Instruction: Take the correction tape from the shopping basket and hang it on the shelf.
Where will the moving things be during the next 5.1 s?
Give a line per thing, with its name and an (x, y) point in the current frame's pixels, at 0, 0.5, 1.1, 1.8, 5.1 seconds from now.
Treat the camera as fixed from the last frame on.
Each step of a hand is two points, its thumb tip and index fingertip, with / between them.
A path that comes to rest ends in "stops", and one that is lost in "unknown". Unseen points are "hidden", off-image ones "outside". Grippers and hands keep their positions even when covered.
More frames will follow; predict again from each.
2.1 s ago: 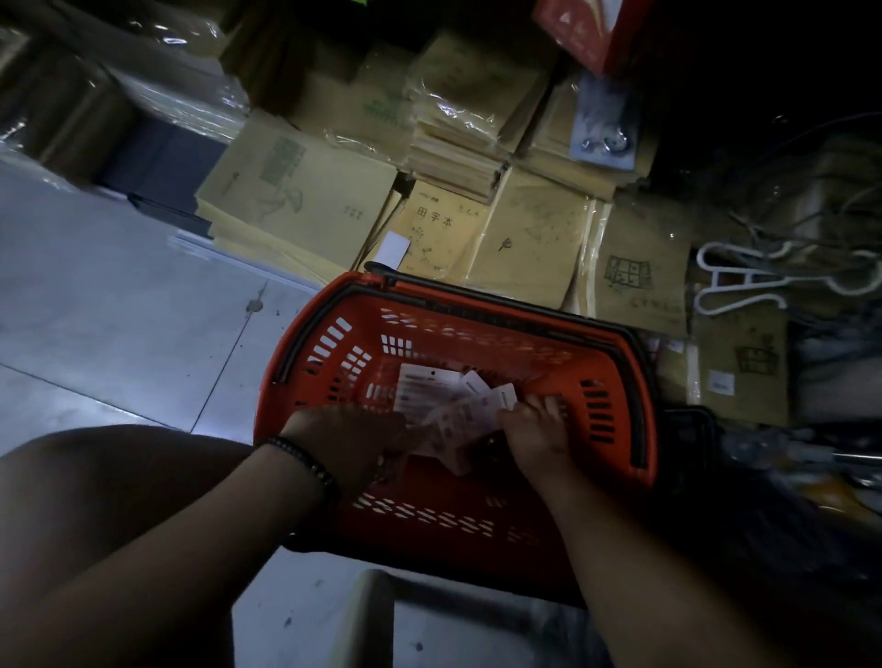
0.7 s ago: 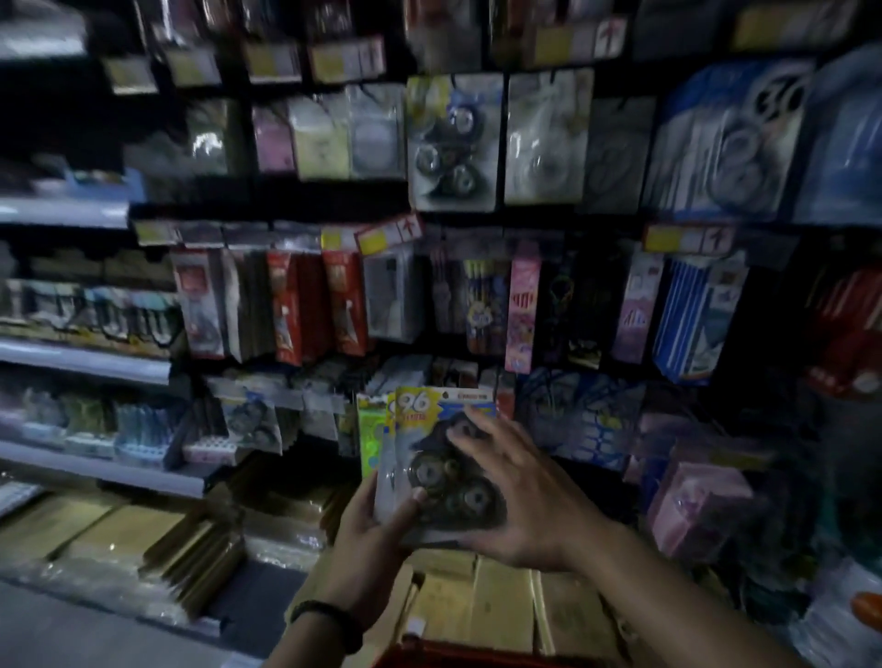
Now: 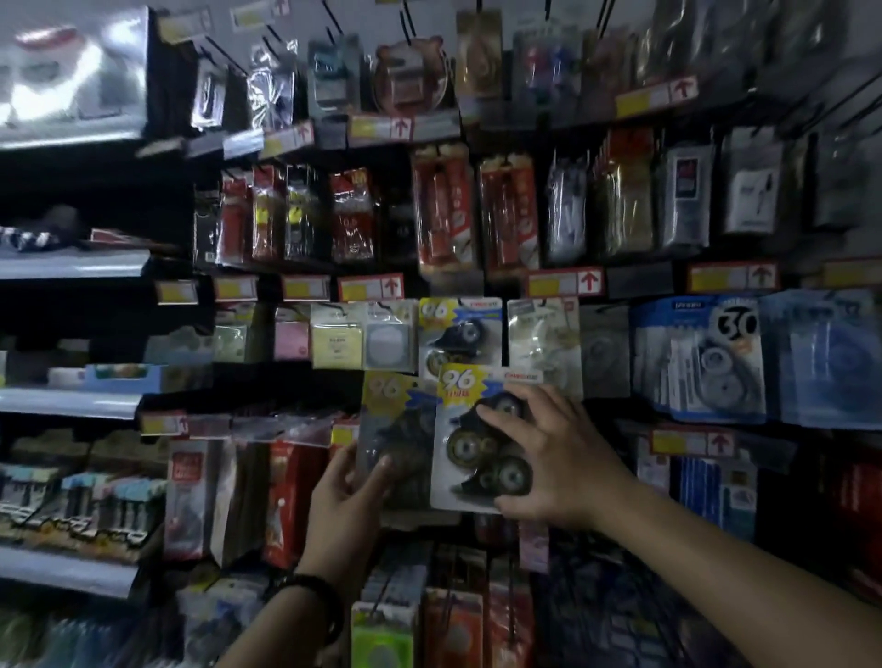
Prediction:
yellow-blue 96 correction tape pack: (485, 439) (460, 352) (461, 351) (462, 337) hidden
yellow-blue 96 correction tape pack: (407, 441) (370, 378) (377, 379) (437, 382) hidden
left hand: (390, 459)/(387, 437) (356, 399)/(349, 378) (363, 395)/(359, 375) (421, 397)/(416, 377) outside
right hand: (493, 505)/(480, 403) (467, 401)/(453, 333) (455, 395)/(449, 327) (444, 439)/(437, 348) unknown

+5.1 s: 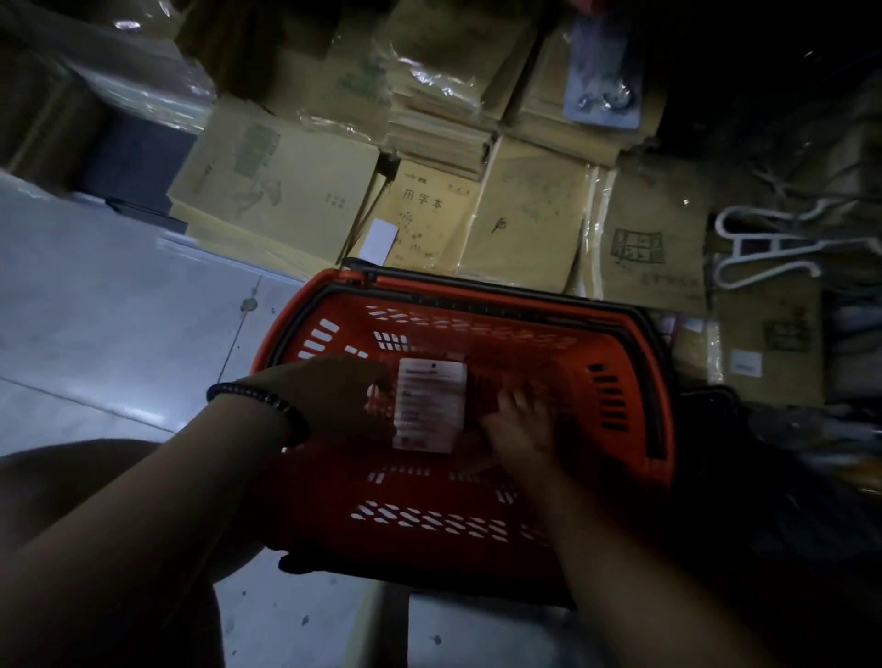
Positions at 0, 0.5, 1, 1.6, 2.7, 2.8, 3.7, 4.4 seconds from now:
left hand: (385, 426)/(386, 397) (370, 363)/(369, 371) unknown

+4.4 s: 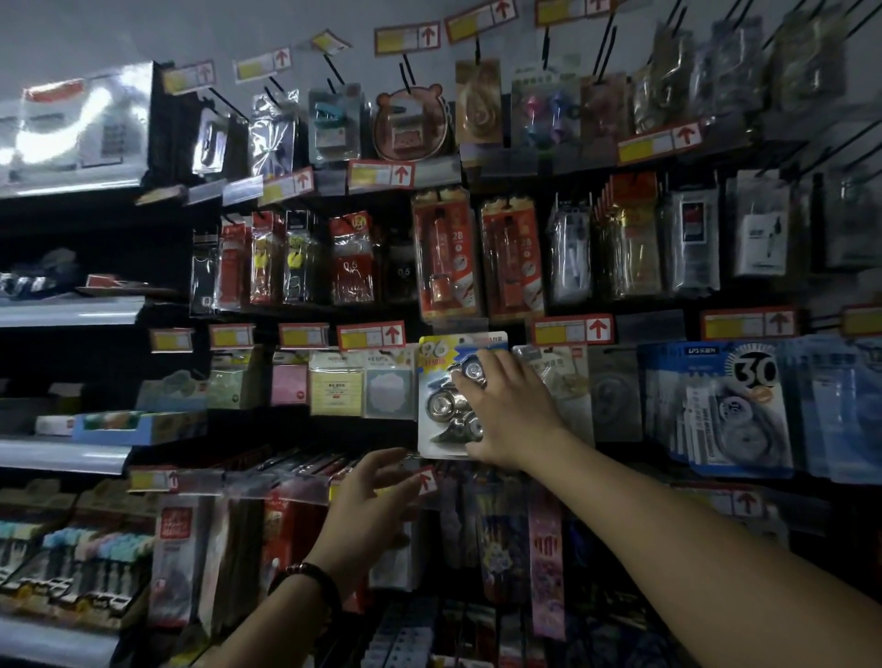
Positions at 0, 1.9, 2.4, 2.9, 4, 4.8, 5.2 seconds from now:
yellow-blue 96 correction tape pack: outside outside outside outside outside (463, 419) (465, 397)

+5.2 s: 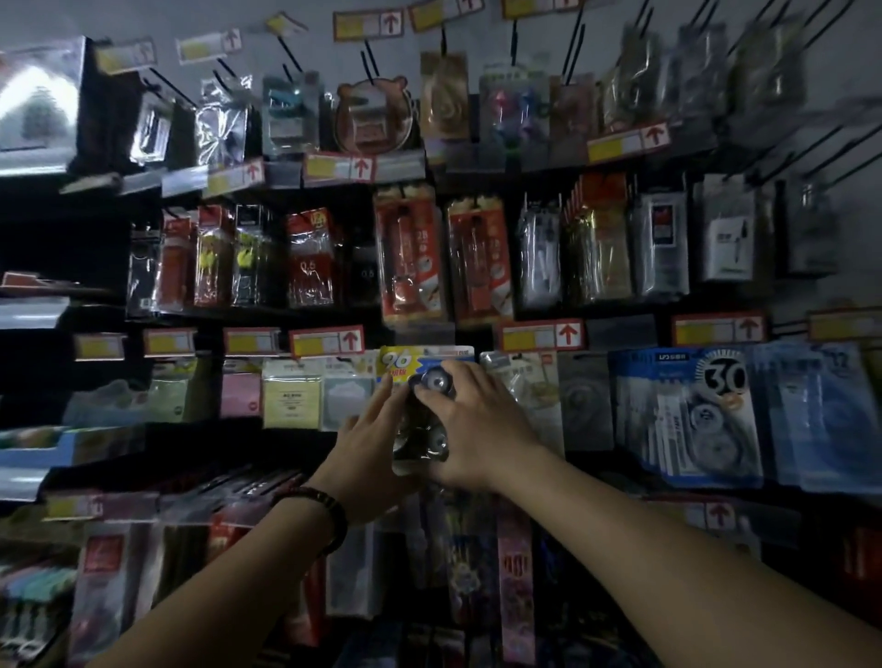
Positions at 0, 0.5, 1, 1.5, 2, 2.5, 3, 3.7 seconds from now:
left hand: (429, 479)/(403, 376) (434, 470)/(412, 375) (469, 497)/(463, 404) (456, 511)/(459, 419) (505, 536)/(518, 438) (596, 544)/(598, 454) (598, 553)/(592, 464) (594, 584)/(585, 489)
right hand: (406, 466)/(419, 377) (421, 466)/(423, 381) (519, 484)/(516, 410) (521, 462)/(516, 419) (630, 475)/(620, 423) (691, 471)/(692, 409) (686, 452)/(683, 406) (736, 449)/(773, 410)

